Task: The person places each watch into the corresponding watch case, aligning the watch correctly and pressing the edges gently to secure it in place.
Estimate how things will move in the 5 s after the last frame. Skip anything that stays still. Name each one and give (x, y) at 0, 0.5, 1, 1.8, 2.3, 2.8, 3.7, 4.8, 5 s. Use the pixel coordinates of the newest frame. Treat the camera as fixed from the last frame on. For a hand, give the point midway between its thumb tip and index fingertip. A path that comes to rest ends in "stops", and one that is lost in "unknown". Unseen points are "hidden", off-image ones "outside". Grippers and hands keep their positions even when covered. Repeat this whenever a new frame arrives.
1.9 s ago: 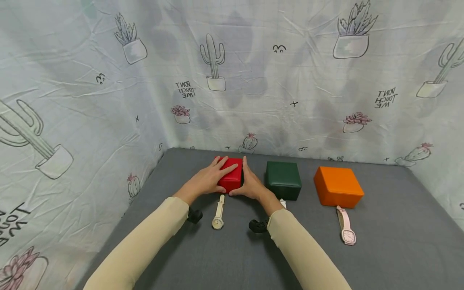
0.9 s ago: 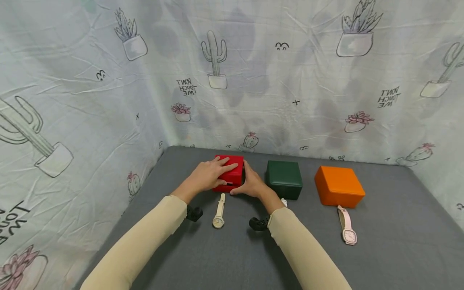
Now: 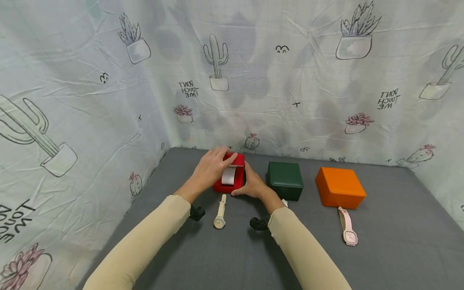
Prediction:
white watch cushion: (228, 176) (228, 176) (228, 176) (230, 176) (229, 175) (228, 174) (222, 177) (212, 189) (212, 189)
left hand: (230, 158) (226, 172) (226, 177) (229, 177) (229, 176) (228, 176) (219, 177) (210, 190) (211, 190)
right hand: (233, 176) (233, 175) (233, 176) (233, 176) (233, 176) (233, 176) (230, 183) (224, 201) (222, 208)

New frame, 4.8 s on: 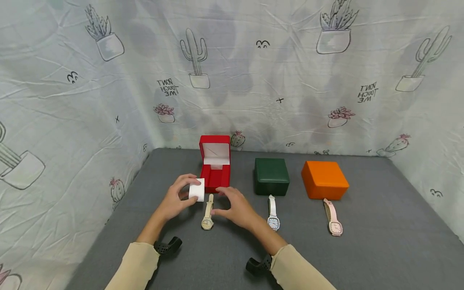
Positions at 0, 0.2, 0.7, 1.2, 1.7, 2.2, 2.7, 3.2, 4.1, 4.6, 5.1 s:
white watch cushion: (197, 190) (197, 190) (197, 192) (198, 193) (198, 193) (200, 193) (209, 190) (223, 184) (221, 179) (226, 180) (227, 182)
cream wristwatch with round face: (207, 218) (207, 218) (207, 218) (209, 219) (210, 219) (210, 216) (218, 203) (230, 190) (230, 181) (233, 182) (233, 185)
left hand: (195, 192) (196, 192) (195, 193) (196, 194) (196, 195) (199, 196) (208, 193) (222, 188) stops
right hand: (210, 202) (208, 209) (202, 217) (203, 216) (206, 212) (209, 205) (219, 193) (232, 182) (231, 175) stops

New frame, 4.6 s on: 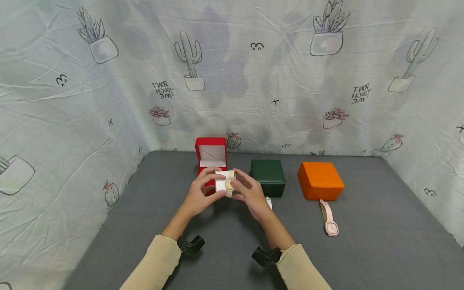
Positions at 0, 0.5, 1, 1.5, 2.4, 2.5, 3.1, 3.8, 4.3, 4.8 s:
white watch cushion: (223, 183) (224, 185) (224, 184) (225, 183) (227, 187) (228, 190) (226, 193) (221, 189) stops
cream wristwatch with round face: (230, 184) (230, 188) (230, 188) (233, 185) (239, 194) (241, 193) (241, 193) (230, 188) (233, 188) (232, 184)
right hand: (230, 175) (230, 178) (229, 178) (231, 175) (235, 178) (236, 179) (233, 181) (227, 186) (227, 188) (226, 184)

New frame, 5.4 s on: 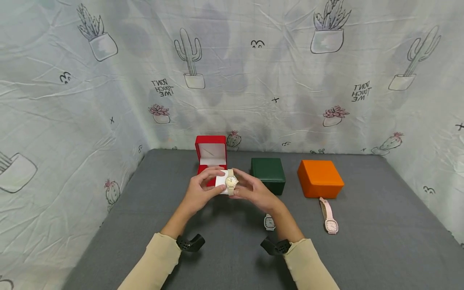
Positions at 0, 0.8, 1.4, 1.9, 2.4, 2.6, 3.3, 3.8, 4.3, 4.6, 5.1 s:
white watch cushion: (224, 181) (226, 181) (229, 180) (230, 179) (228, 180) (227, 181) (231, 180) (231, 179) (233, 180) (234, 181) (236, 183)

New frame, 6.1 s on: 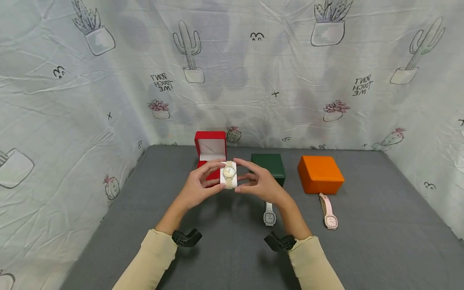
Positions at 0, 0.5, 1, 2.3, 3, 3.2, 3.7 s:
white watch cushion: (228, 176) (229, 177) (224, 177) (211, 172) stops
cream wristwatch with round face: (228, 173) (229, 173) (224, 175) (211, 170) stops
left hand: (223, 177) (223, 178) (219, 179) (208, 172) stops
right hand: (233, 175) (232, 176) (227, 177) (219, 179) (218, 175) stops

